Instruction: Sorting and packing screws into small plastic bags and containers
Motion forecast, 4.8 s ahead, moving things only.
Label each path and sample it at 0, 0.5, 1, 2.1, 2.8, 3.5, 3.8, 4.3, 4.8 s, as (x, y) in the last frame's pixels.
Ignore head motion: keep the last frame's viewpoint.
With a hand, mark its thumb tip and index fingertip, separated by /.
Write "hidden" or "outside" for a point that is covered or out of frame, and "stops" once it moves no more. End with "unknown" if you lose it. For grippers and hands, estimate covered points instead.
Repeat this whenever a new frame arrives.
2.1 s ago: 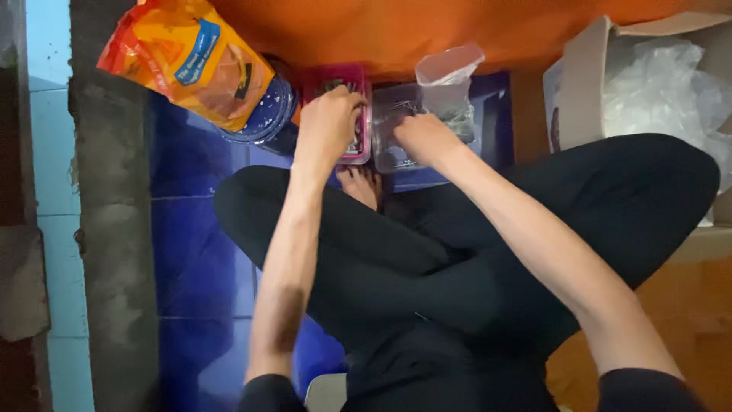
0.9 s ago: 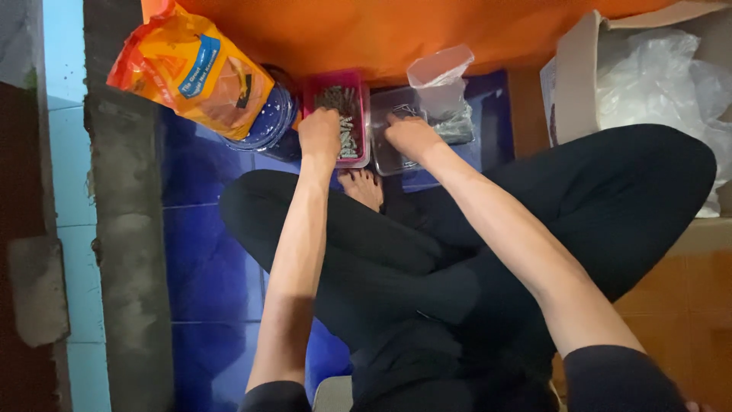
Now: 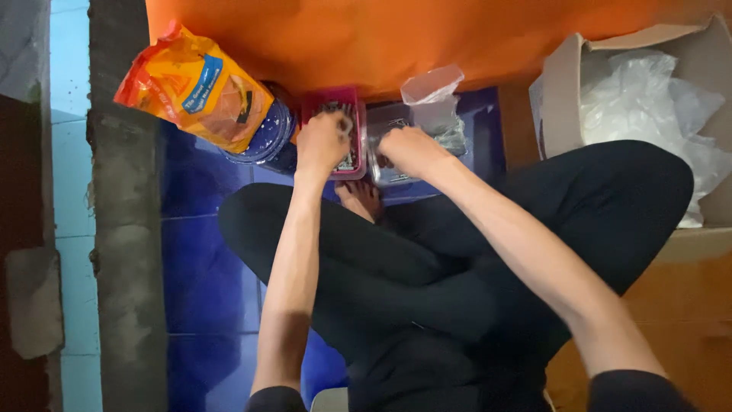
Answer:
grey wall plug: hidden (386, 109) (409, 128) (400, 120) stops
left hand: (346, 138)/(344, 127) (389, 120)/(381, 118) (407, 137)/(411, 121) (404, 122)/(408, 114) stops
right hand: (394, 156)/(394, 160) (415, 120)/(414, 109) (418, 108)/(422, 100) (419, 116)/(423, 106) (423, 112)/(426, 106) (420, 113)/(425, 109) (422, 109)/(425, 110) (418, 116)/(422, 108) (424, 111)/(425, 109)

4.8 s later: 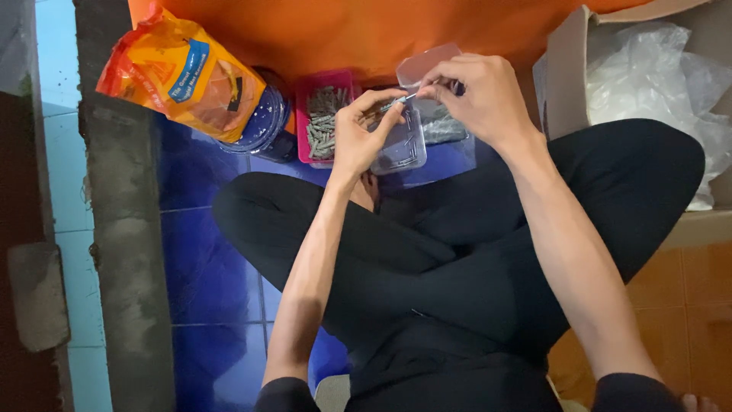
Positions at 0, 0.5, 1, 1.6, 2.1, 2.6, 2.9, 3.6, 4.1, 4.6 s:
small clear plastic bag: (435, 109) (435, 109) (438, 98) (423, 80) stops
grey wall plug: (397, 103) (409, 91) hidden hidden hidden hidden hidden hidden hidden hidden
silver screw: (412, 96) (425, 77) hidden hidden hidden hidden hidden hidden hidden hidden
left hand: (401, 104)/(405, 95) (398, 98)/(392, 67) (412, 113)/(411, 75) (379, 110)/(385, 85) (335, 113)/(336, 108) (339, 138)/(342, 134) (332, 136)/(325, 127) (330, 130)/(334, 128) (336, 129)/(342, 125) (347, 114)/(343, 109)
right hand: (420, 90)/(422, 88) (430, 63)/(434, 61) (435, 58)/(445, 52) (404, 69)/(416, 73) (395, 112)/(397, 114) (387, 104)/(395, 111) (387, 105)/(394, 111) (393, 125)/(391, 127) stops

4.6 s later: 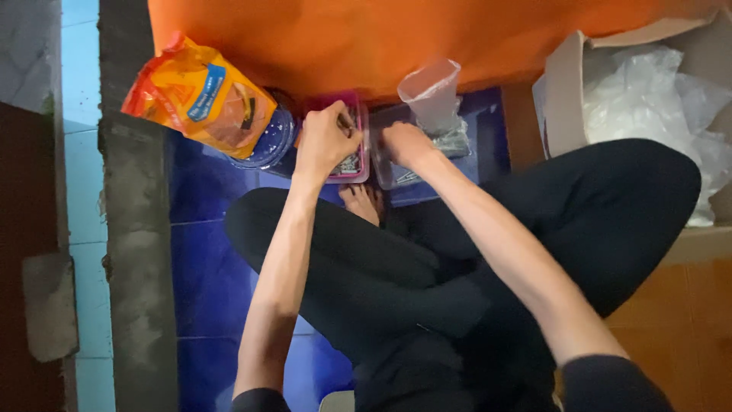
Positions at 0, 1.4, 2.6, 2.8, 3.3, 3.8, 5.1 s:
grey wall plug: hidden (386, 132) (365, 125) hidden hidden hidden hidden
left hand: (355, 132)/(351, 127) (397, 133)/(399, 126) (373, 123)/(375, 120) (341, 144)/(330, 136) (338, 155)/(347, 151) (351, 141)/(342, 131) (392, 125)/(397, 116)
right hand: (396, 147)/(393, 148) (415, 128)/(410, 122) (421, 113)/(406, 108) (421, 124)/(405, 119) (415, 131)/(407, 126) (425, 133)/(407, 123) (412, 112)/(406, 107)

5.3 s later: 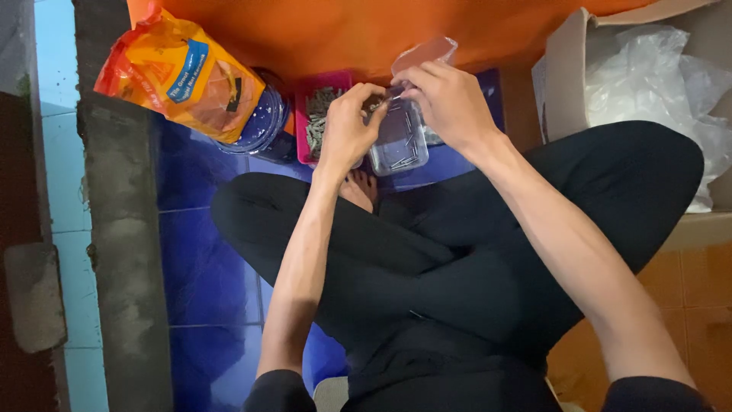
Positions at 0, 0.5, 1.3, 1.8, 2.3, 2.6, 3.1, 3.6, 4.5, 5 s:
small clear plastic bag: (424, 55) (424, 55) (437, 98) (428, 83) stops
left hand: (385, 106)/(388, 96) (392, 102)/(393, 92) (397, 110)/(398, 67) (346, 107)/(354, 91) (324, 115)/(326, 109) (334, 130)/(341, 115) (331, 136)/(337, 113) (326, 135)/(329, 122) (321, 121)/(331, 118) (381, 101)/(377, 90)
right hand: (406, 92)/(399, 81) (407, 90)/(409, 83) (439, 61)/(444, 51) (399, 77)/(407, 75) (378, 109)/(386, 104) (384, 107)/(385, 103) (391, 121)/(390, 123) (394, 125)/(392, 123) (397, 142)/(392, 133) (413, 135)/(404, 108)

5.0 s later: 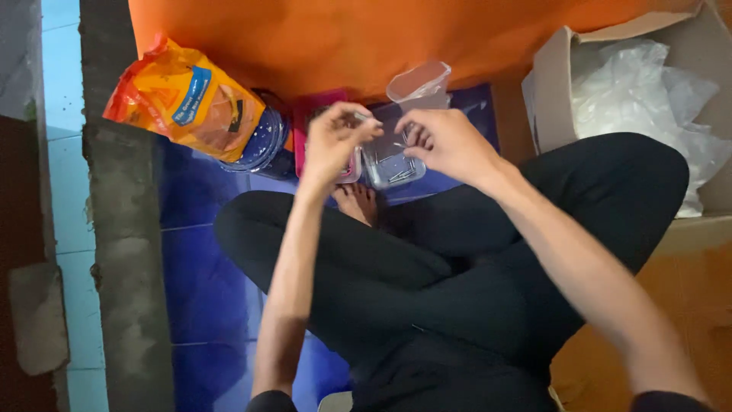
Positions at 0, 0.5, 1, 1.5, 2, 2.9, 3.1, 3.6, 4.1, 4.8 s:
small clear plastic bag: (422, 92) (422, 92) (422, 92) (422, 92) (422, 92) (426, 113) (426, 113) (424, 116) (427, 101) (427, 101)
grey wall plug: (363, 118) (383, 128) (381, 125) (377, 119) (374, 121) hidden hidden hidden hidden hidden
silver screw: (400, 145) (401, 124) (398, 121) (395, 114) (392, 116) hidden hidden hidden hidden hidden
left hand: (376, 123)/(372, 113) (391, 130)/(390, 116) (391, 128)/(392, 113) (383, 121)/(385, 113) (384, 120)/(385, 111) (393, 127)/(388, 87) (402, 134)/(396, 88) (382, 132)/(387, 105) (332, 137)/(332, 133) (318, 143)/(322, 144)
right hand: (407, 155)/(398, 130) (407, 127)/(405, 124) (408, 123)/(404, 117) (408, 117)/(391, 93) (403, 113)/(396, 97) (431, 76)/(429, 73) (430, 86)/(425, 83) (428, 85)/(426, 79) (376, 160)/(378, 166) (387, 147)/(387, 154)

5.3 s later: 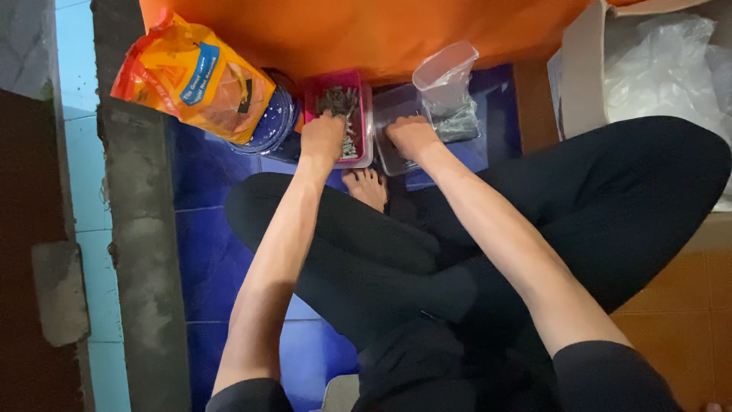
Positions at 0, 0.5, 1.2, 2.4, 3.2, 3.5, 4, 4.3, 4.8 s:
grey wall plug: hidden hidden (393, 118) (397, 112) (396, 115) (396, 115) (414, 87) hidden hidden
silver screw: hidden hidden (404, 107) (409, 102) (407, 110) (405, 112) (426, 78) hidden hidden
left hand: (335, 134)/(338, 129) (349, 110)/(347, 102) (397, 130)/(394, 112) (392, 121)/(399, 110) (387, 118)/(402, 112) (392, 120)/(402, 113) (395, 117)/(398, 117) (396, 120)/(401, 116) (392, 128)/(395, 122)
right hand: (400, 137)/(398, 138) (391, 136)/(395, 134) (417, 108)/(408, 94) (419, 101)/(412, 89) (411, 115)/(410, 109) (414, 112)/(418, 109) (427, 71)/(434, 69) (439, 60)/(445, 48) (449, 64)/(457, 60)

